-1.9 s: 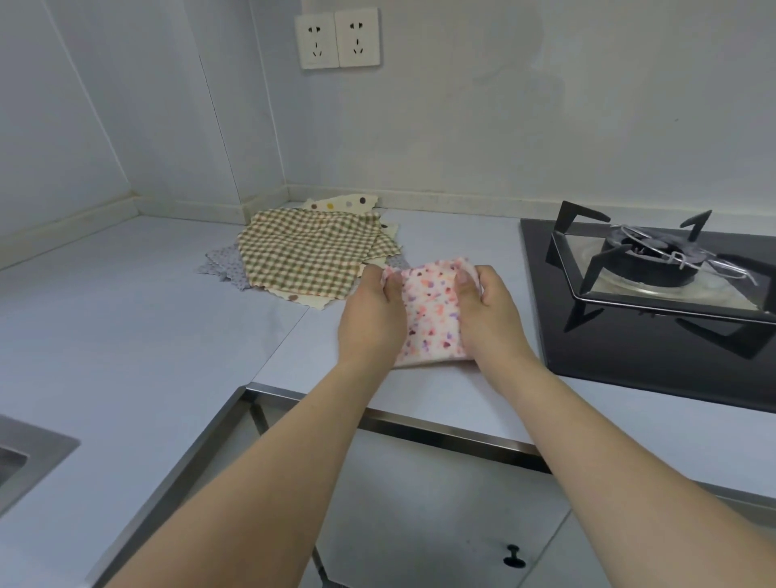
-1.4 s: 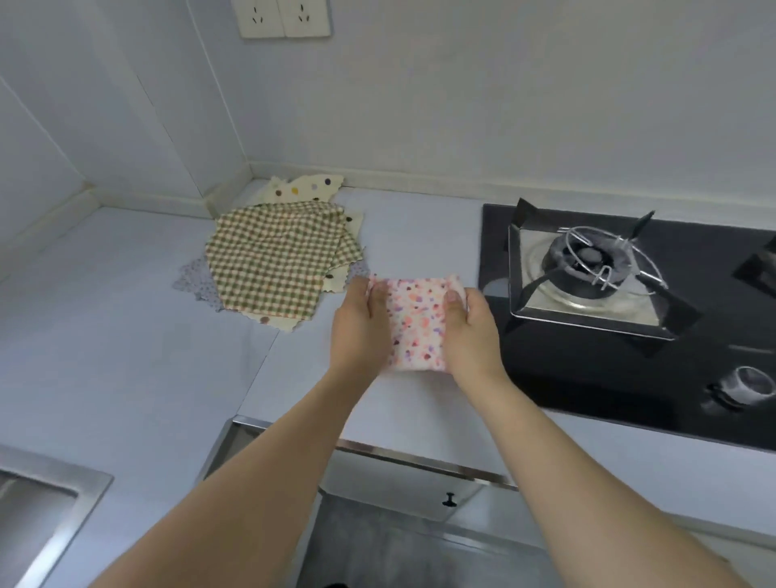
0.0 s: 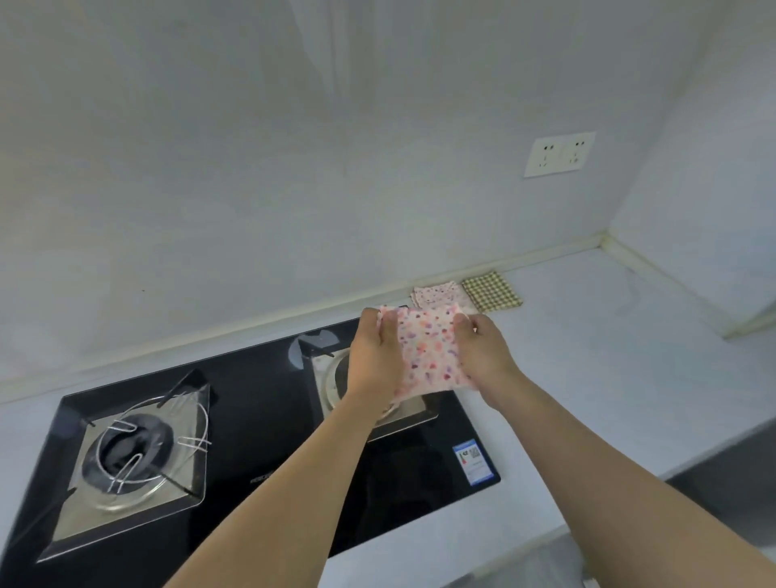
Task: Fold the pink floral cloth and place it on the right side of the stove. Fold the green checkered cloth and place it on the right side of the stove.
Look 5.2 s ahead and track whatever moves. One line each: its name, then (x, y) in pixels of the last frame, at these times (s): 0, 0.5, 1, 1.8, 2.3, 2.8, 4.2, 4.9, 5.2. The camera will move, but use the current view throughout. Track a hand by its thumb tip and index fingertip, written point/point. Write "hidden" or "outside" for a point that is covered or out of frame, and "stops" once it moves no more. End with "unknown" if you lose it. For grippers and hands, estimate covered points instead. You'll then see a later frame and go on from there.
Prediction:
pink floral cloth: (426, 350) (460, 320) (442, 302) (441, 301) (441, 301) (441, 301) hidden hidden hidden
left hand: (388, 307)/(392, 324) (440, 309)/(439, 308) (422, 289)/(422, 288) (378, 332)/(365, 318) (221, 402)/(208, 379) outside outside outside outside
right hand: (463, 311)/(455, 324) (492, 309)/(491, 292) (467, 294)/(463, 280) (425, 321)/(415, 298) (275, 382)/(271, 353) (51, 471)/(50, 439) outside outside outside

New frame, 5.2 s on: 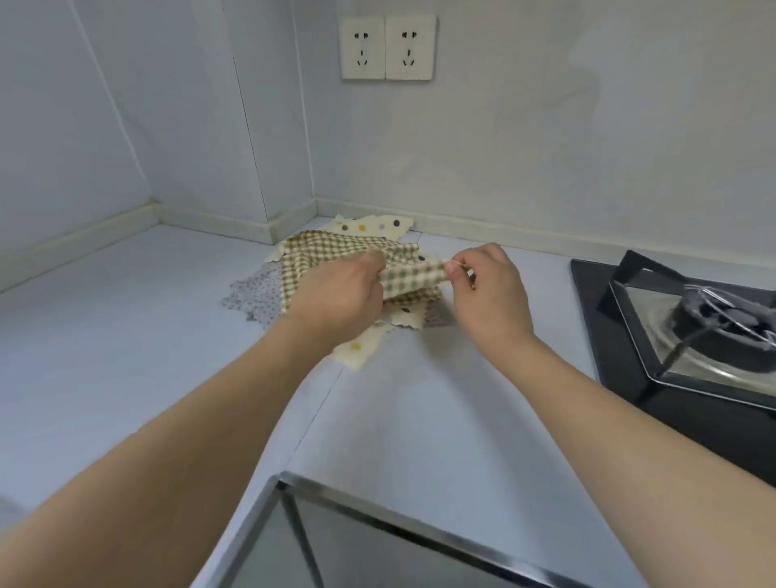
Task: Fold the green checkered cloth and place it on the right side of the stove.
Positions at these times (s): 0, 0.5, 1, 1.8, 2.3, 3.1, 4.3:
green checkered cloth: (394, 273) (463, 362) (445, 385) (451, 405) (456, 406) (478, 398) (459, 399)
left hand: (370, 276)/(370, 279) (266, 238)/(303, 262) (361, 277)/(378, 276) (372, 464)/(375, 450) (382, 431)/(370, 434) (387, 379)/(375, 395) (373, 410)/(387, 384)
right hand: (454, 260)/(445, 271) outside (573, 304)/(554, 311) (558, 482)/(541, 462) (555, 454)/(553, 456) (604, 348)/(599, 365) (460, 427)/(472, 379)

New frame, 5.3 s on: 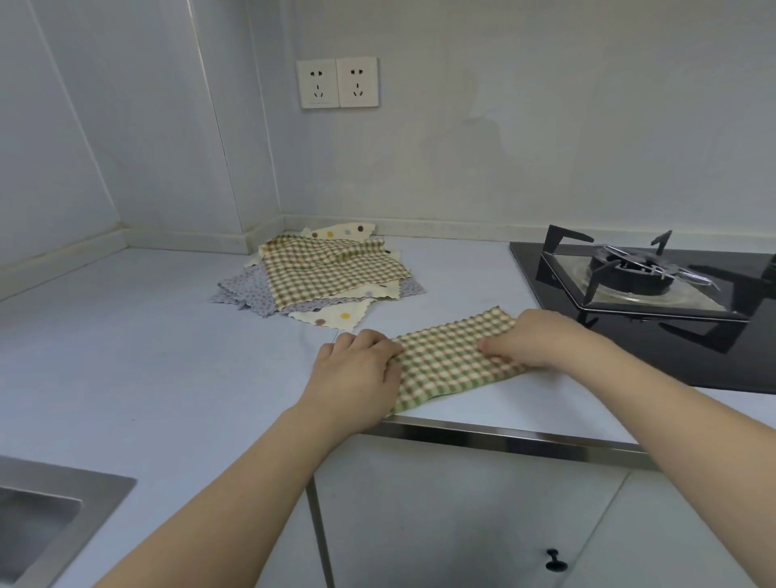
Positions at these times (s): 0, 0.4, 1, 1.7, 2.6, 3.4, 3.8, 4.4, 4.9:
green checkered cloth: (449, 358) (439, 355) (383, 366) (398, 364) (412, 371) (411, 370) (417, 375) (426, 366) (472, 335)
left hand: (396, 354)/(404, 337) (361, 320)/(379, 319) (363, 312)/(348, 333) (365, 319)/(357, 338) (401, 310)/(397, 317) (418, 307)/(407, 335) (415, 322)/(390, 322) (415, 319)/(430, 305) (433, 301)/(433, 316)
right hand: (477, 339)/(515, 332) (485, 308)/(487, 313) (396, 365)/(388, 358) (442, 357)/(440, 342) (451, 356)/(472, 373) (449, 356)/(461, 361) (456, 358)/(461, 360) (461, 331)/(467, 358) (495, 311)/(493, 320)

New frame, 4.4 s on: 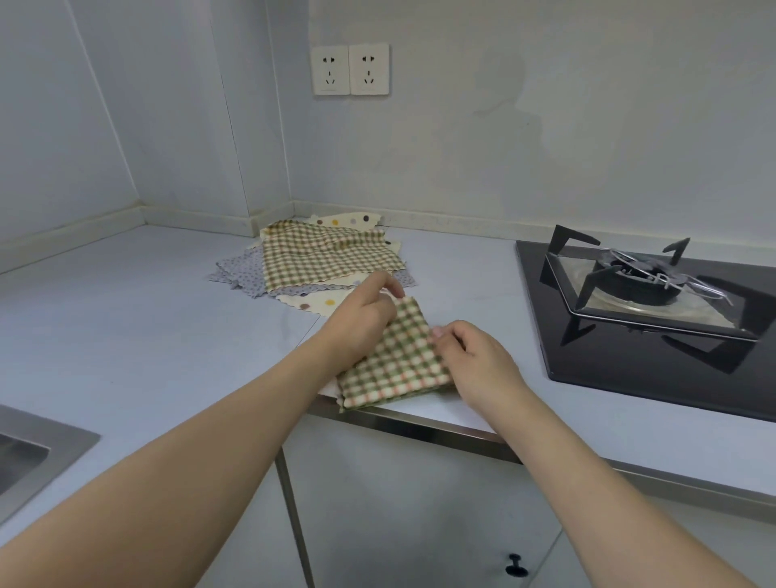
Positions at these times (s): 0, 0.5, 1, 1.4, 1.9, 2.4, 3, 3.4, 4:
green checkered cloth: (394, 358) (447, 329) (463, 333) (541, 359) (581, 161) outside outside outside outside
left hand: (389, 309)/(405, 297) (409, 294)/(407, 308) (411, 294)/(408, 315) (463, 281)/(461, 302) (507, 178)/(502, 198) outside outside outside outside
right hand: (431, 325)/(436, 353) (467, 308)/(466, 317) (478, 310)/(476, 316) (554, 306)/(532, 329) (597, 186)/(571, 204) outside outside outside outside

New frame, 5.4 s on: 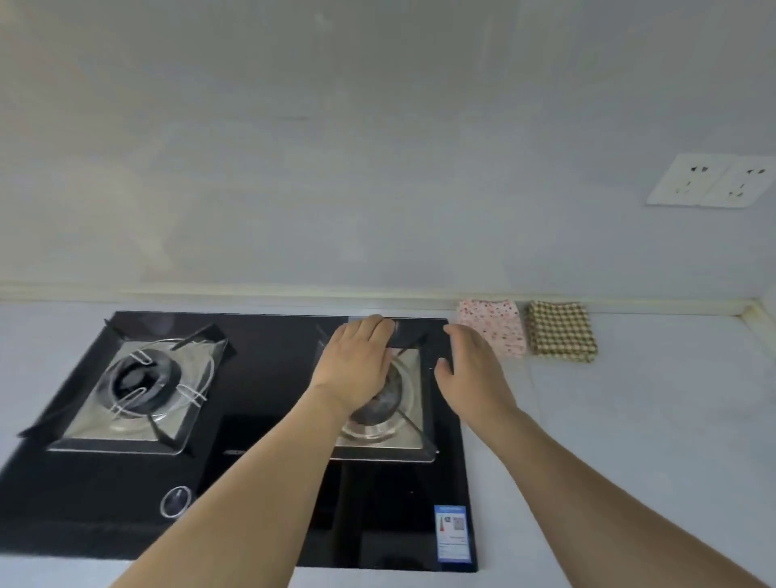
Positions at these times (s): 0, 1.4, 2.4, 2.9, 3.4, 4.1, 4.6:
left hand: (388, 345)/(389, 320) outside outside outside outside outside outside
right hand: (442, 357)/(447, 323) outside outside outside outside outside outside

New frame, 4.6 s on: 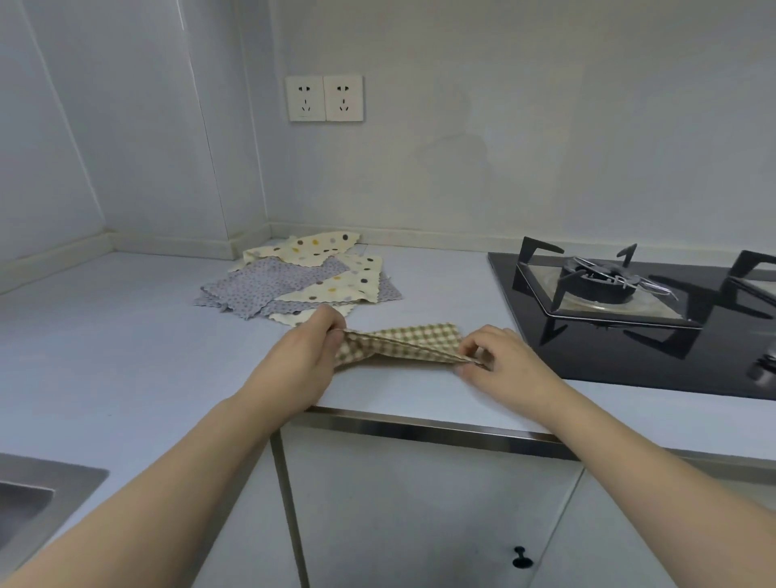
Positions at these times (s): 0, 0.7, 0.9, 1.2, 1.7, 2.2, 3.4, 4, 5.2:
green checkered cloth: (404, 344) (409, 344) (419, 342) (392, 357) (387, 351) (383, 352) (383, 360) (398, 369) (418, 354)
left hand: (340, 330)/(341, 338) (368, 318)/(361, 338) (360, 300)/(352, 319) (321, 332)/(319, 346) (380, 366)/(367, 338) (380, 369)/(356, 334) (320, 357)/(335, 343) (306, 400)/(315, 403) (396, 322)/(385, 337)
right hand: (453, 365)/(455, 357) (494, 313)/(491, 315) (484, 269)/(487, 275) (429, 308)/(445, 311) (397, 344)/(398, 320) (392, 344)/(397, 318) (412, 367)/(402, 342) (369, 403)/(393, 426) (449, 322)/(453, 331)

